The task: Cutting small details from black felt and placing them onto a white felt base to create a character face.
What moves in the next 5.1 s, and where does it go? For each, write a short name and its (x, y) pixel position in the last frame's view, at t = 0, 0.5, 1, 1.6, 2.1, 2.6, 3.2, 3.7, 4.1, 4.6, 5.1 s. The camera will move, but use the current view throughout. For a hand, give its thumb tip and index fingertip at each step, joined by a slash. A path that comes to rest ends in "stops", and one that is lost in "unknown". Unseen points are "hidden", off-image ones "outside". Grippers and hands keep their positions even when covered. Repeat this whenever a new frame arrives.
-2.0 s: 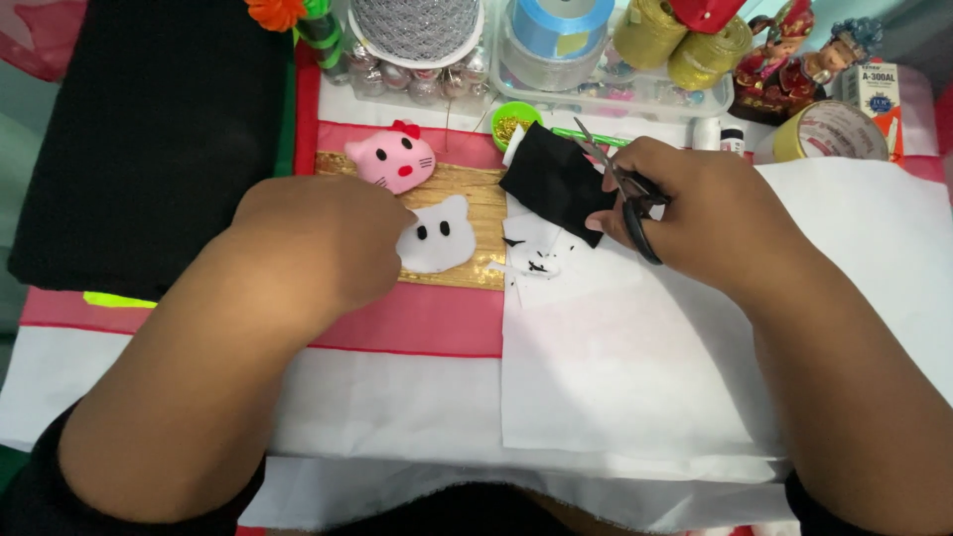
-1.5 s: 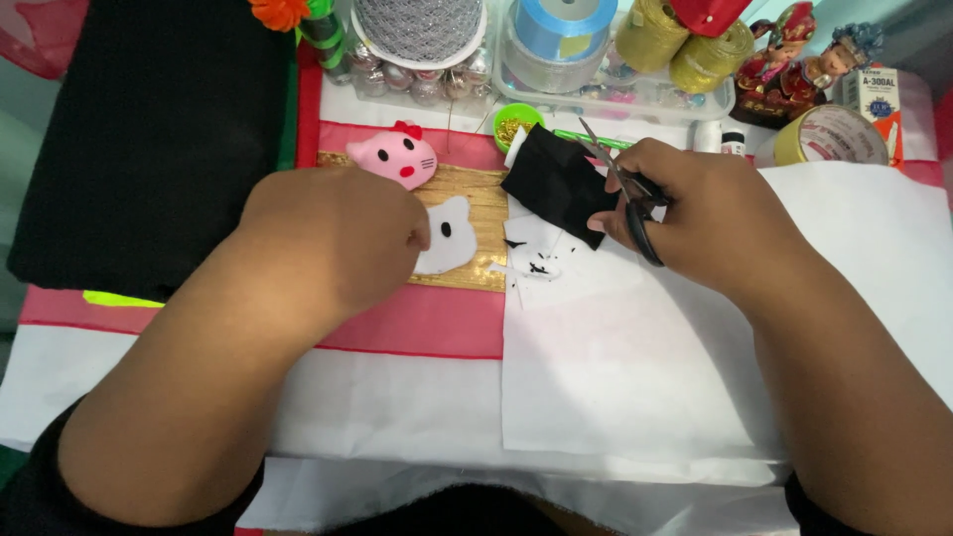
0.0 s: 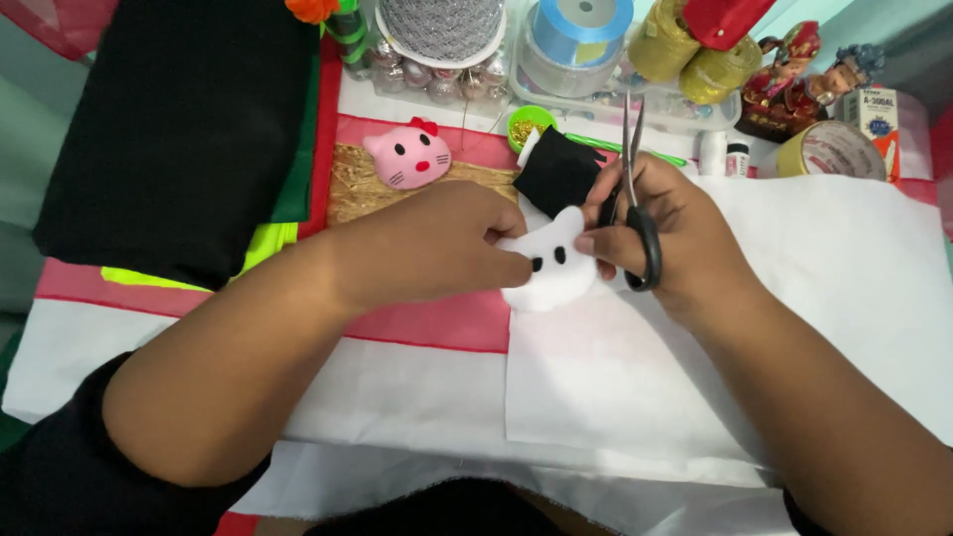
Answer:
black-handled scissors: (630, 194) (708, 169) (669, 182) (716, 167) (705, 166) (696, 167) (707, 154) (697, 158) (706, 195) (628, 218) (655, 200)
white felt cat face: (548, 264) (591, 187) (568, 220) (596, 192) (586, 193) (583, 205) (584, 200) (578, 202) (571, 203) (562, 214) (561, 219)
black felt oval eye: (560, 255) (606, 191) (581, 214) (611, 191) (602, 193) (596, 202) (599, 198) (593, 201) (586, 199) (595, 216) (592, 224)
black felt oval eye: (536, 264) (580, 179) (580, 180) (579, 181) (574, 185) (570, 195) (569, 193) (565, 195) (558, 196) (565, 212) (564, 214)
left hand: (512, 270)/(474, 254) (570, 212)/(609, 136) (562, 207)/(580, 189) (558, 198)/(597, 137) (561, 193)/(558, 81) (556, 193)/(591, 145) (550, 190)/(571, 104) (559, 189)/(558, 84) (550, 186)/(561, 103) (546, 191)/(577, 127) (548, 195)/(575, 134)
right hand: (578, 245)/(599, 206) (625, 198)/(665, 170) (595, 220)/(634, 192) (625, 193)/(678, 177) (617, 198)/(664, 177) (609, 201)/(655, 181) (623, 190)/(666, 167) (616, 194)/(660, 170) (642, 186)/(693, 165) (600, 221)/(603, 207) (607, 219)/(626, 198)

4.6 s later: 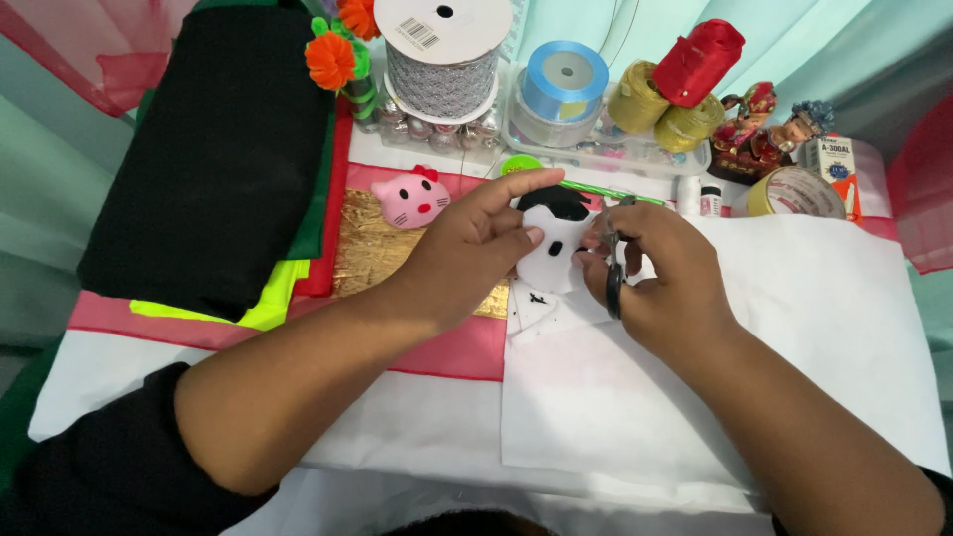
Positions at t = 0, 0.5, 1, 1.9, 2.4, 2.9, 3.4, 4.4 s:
black-handled scissors: (612, 253) (635, 237) (626, 237) (656, 237) (643, 247) (578, 268) (577, 281) (580, 275)
white felt cat face: (552, 250) (552, 255) (529, 248) (538, 219) stops
black felt oval eye: (582, 252) (580, 259) (579, 259) (577, 259) (570, 260) (563, 227) (571, 240) (573, 245)
black felt oval eye: (555, 249) (555, 251) (526, 244) hidden hidden hidden hidden hidden
left hand: (538, 230)/(564, 174) (539, 234)/(562, 180) (506, 235)/(529, 202) (560, 255)/(567, 257) (561, 262)/(567, 253) (550, 229)/(547, 217) (559, 251)/(549, 242) (564, 254)/(550, 246)
right hand: (587, 256)/(590, 244) (593, 255)/(609, 236) (589, 243)/(606, 230) (583, 259)/(614, 240) (572, 270)/(600, 249) (530, 322)/(551, 275) (543, 341)/(541, 272) (537, 333)/(546, 262)

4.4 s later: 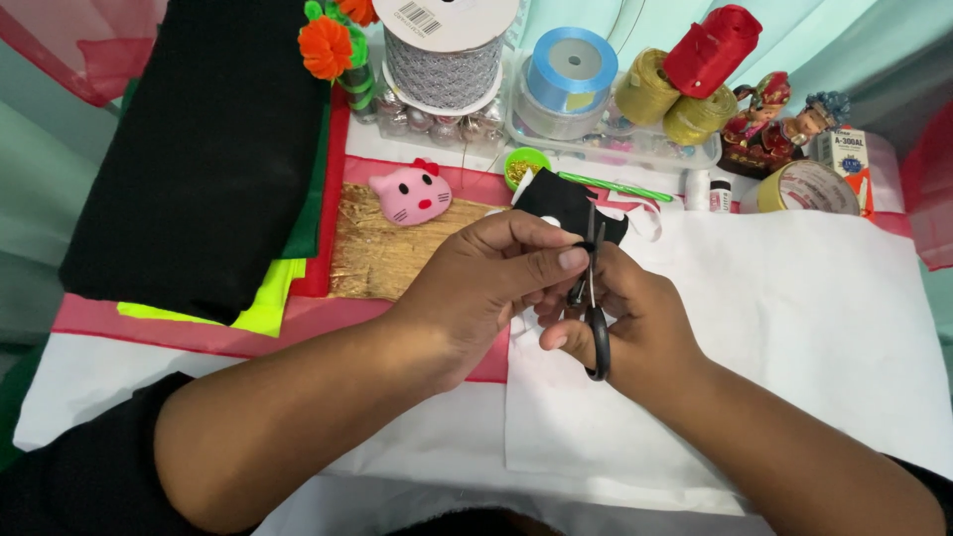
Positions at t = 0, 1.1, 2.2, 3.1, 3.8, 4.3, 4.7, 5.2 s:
black-handled scissors: (591, 280) (586, 280) (617, 280) (634, 265) (669, 256) (640, 263) (587, 277) (591, 273)
black felt oval eye: (585, 249) (577, 236) (569, 236) (576, 291) (593, 280) (576, 252) (569, 221) (567, 222)
left hand: (576, 258)/(561, 249) (568, 241)/(564, 234) (559, 238)/(554, 222) (559, 293)/(590, 227) (582, 285)/(587, 278) (569, 247)/(570, 262) (555, 221)/(559, 231) (534, 216)/(557, 216)
right hand: (547, 341)/(555, 265) (539, 333)/(566, 304) (564, 325)/(583, 297) (592, 296)/(608, 263) (606, 285)/(639, 260) (579, 302)/(603, 263) (546, 332)/(570, 292) (551, 327)/(569, 288)

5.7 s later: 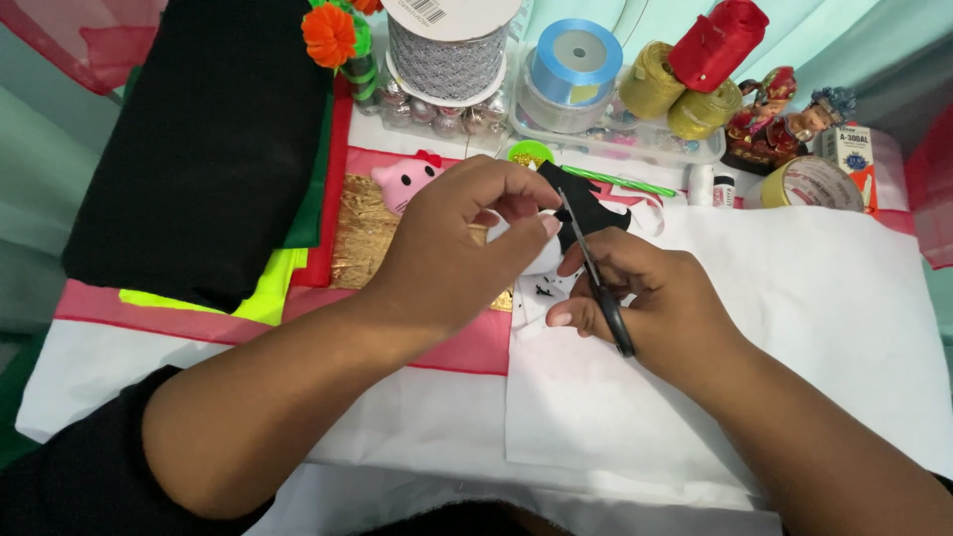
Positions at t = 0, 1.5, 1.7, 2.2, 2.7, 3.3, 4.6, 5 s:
black felt oval eye: (561, 216) (572, 227) (572, 227) (570, 226) (562, 222) (559, 227) (557, 226) (555, 237)
left hand: (546, 224)/(558, 210) (558, 237)/(556, 254) (558, 234)/(555, 256) (554, 232)/(553, 252) (545, 228)/(545, 243) (537, 237)/(534, 246) (535, 234)/(545, 238) (536, 243)/(538, 253)
right hand: (549, 321)/(568, 281) (547, 320)/(568, 299) (548, 316)/(561, 306) (542, 317)/(565, 303) (542, 318)/(563, 295) (545, 329)/(563, 300) (546, 320)/(567, 295) (552, 290)/(570, 272)

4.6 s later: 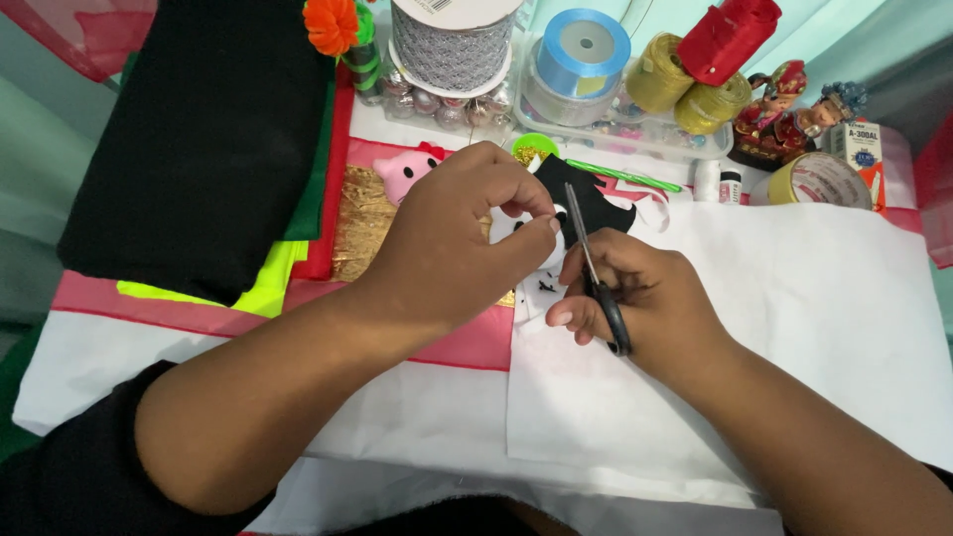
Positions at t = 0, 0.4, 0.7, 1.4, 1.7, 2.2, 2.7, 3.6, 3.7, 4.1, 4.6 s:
black-handled scissors: (590, 264) (610, 263) (644, 243) (667, 236) (596, 282) (597, 283) (593, 283) (613, 293) (611, 293) (611, 292) (608, 286)
black felt oval eye: (561, 219) (559, 230) (574, 275) (585, 260) (575, 229) (585, 247) (581, 245) (582, 262) (581, 262) (580, 261) (576, 255)
left hand: (539, 227)/(549, 231) (540, 236)/(542, 247) (554, 279)/(544, 294) (571, 265)/(569, 280) (560, 233)/(548, 256) (568, 256)/(568, 291) (565, 253)/(568, 289) (563, 270)/(564, 292) (562, 272)/(563, 294) (561, 269)/(561, 293) (556, 260)/(561, 286)
right hand: (548, 315)/(570, 290) (555, 285)/(574, 267) (585, 275)/(600, 255) (601, 264)/(629, 238) (570, 346)/(566, 304) (574, 347)/(575, 312) (562, 348)/(573, 312) (594, 361)/(593, 310) (595, 363)/(592, 311) (589, 360)/(589, 309) (583, 350)/(592, 302)

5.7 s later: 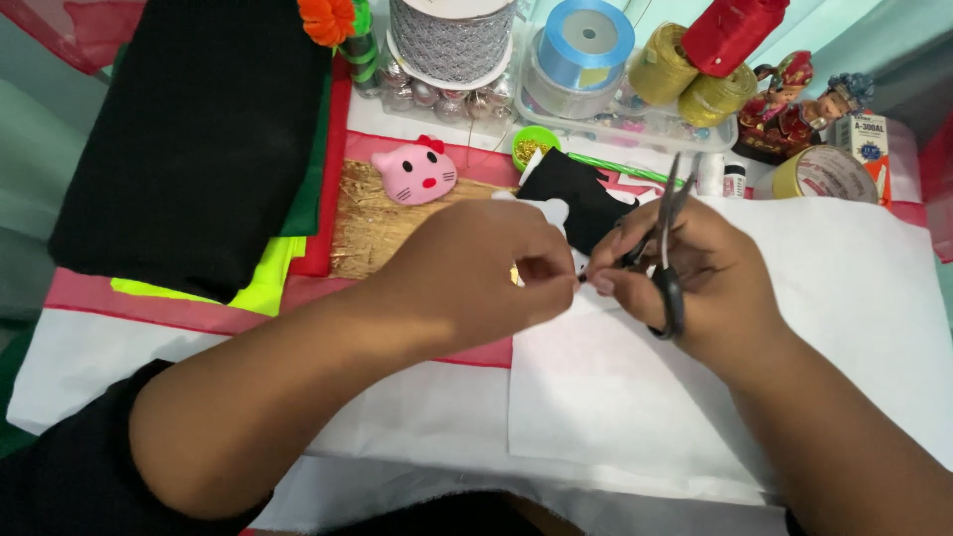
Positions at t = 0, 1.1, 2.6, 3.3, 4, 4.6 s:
black-handled scissors: (661, 238) (681, 250) (596, 266) (590, 269) stops
black felt oval eye: (582, 277) (594, 271) (592, 226) (584, 224) (576, 220) (576, 227)
left hand: (560, 285)/(554, 303) (576, 276)/(586, 280) (581, 233)/(576, 241) (575, 229)/(570, 248) (567, 222)/(556, 233) (564, 230)/(558, 243)
right hand: (601, 282)/(621, 253) (601, 272)/(633, 252) (545, 312)/(563, 297) (545, 318)/(567, 297) (544, 316)/(571, 297) (553, 331)/(574, 300)

